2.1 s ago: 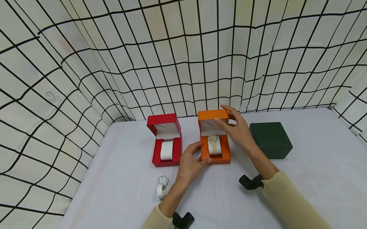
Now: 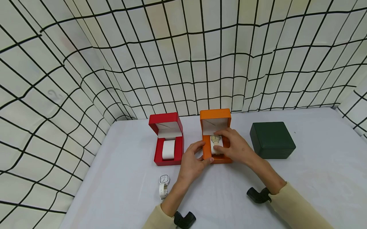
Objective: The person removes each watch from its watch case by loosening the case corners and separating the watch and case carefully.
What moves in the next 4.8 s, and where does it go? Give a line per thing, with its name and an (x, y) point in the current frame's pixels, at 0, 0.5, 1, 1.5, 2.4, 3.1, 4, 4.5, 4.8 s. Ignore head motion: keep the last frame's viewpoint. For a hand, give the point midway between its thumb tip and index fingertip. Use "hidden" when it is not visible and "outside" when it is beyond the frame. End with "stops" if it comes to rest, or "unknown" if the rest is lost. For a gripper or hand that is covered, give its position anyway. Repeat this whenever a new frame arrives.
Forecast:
left hand: (202, 149) (202, 149) (202, 149) (202, 149) (202, 149) (202, 150) (198, 150) (200, 141) (200, 141)

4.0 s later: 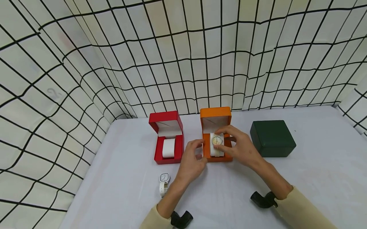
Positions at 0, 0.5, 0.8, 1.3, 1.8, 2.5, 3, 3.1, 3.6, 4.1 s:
left hand: (198, 148) (200, 140) (201, 139) (204, 140) (205, 142) stops
right hand: (208, 141) (207, 141) (207, 140) (209, 139) (206, 145) (205, 148) stops

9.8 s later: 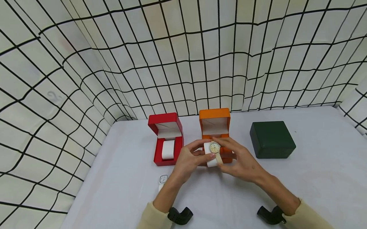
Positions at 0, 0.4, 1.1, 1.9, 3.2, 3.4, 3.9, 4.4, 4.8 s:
right hand: (207, 151) (208, 152) (208, 152) (207, 152) (208, 144) stops

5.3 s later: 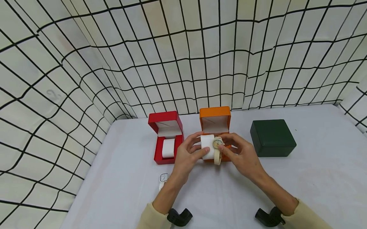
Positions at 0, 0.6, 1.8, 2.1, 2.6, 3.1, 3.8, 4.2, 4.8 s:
beige round-faced watch: (217, 147) (218, 149) (219, 153) (219, 156) (220, 159) (219, 162) (218, 166) (219, 169) (218, 172)
right hand: (211, 142) (212, 144) (212, 149) (212, 151) (213, 154) (212, 157) (211, 161) (212, 164) (211, 167)

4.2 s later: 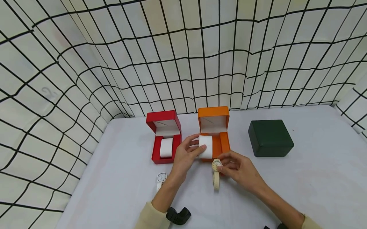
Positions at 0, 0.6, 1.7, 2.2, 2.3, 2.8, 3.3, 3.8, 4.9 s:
right hand: (210, 164) (209, 167) (208, 169) (208, 170) (208, 170) (210, 171) (212, 169) (214, 157) (207, 148)

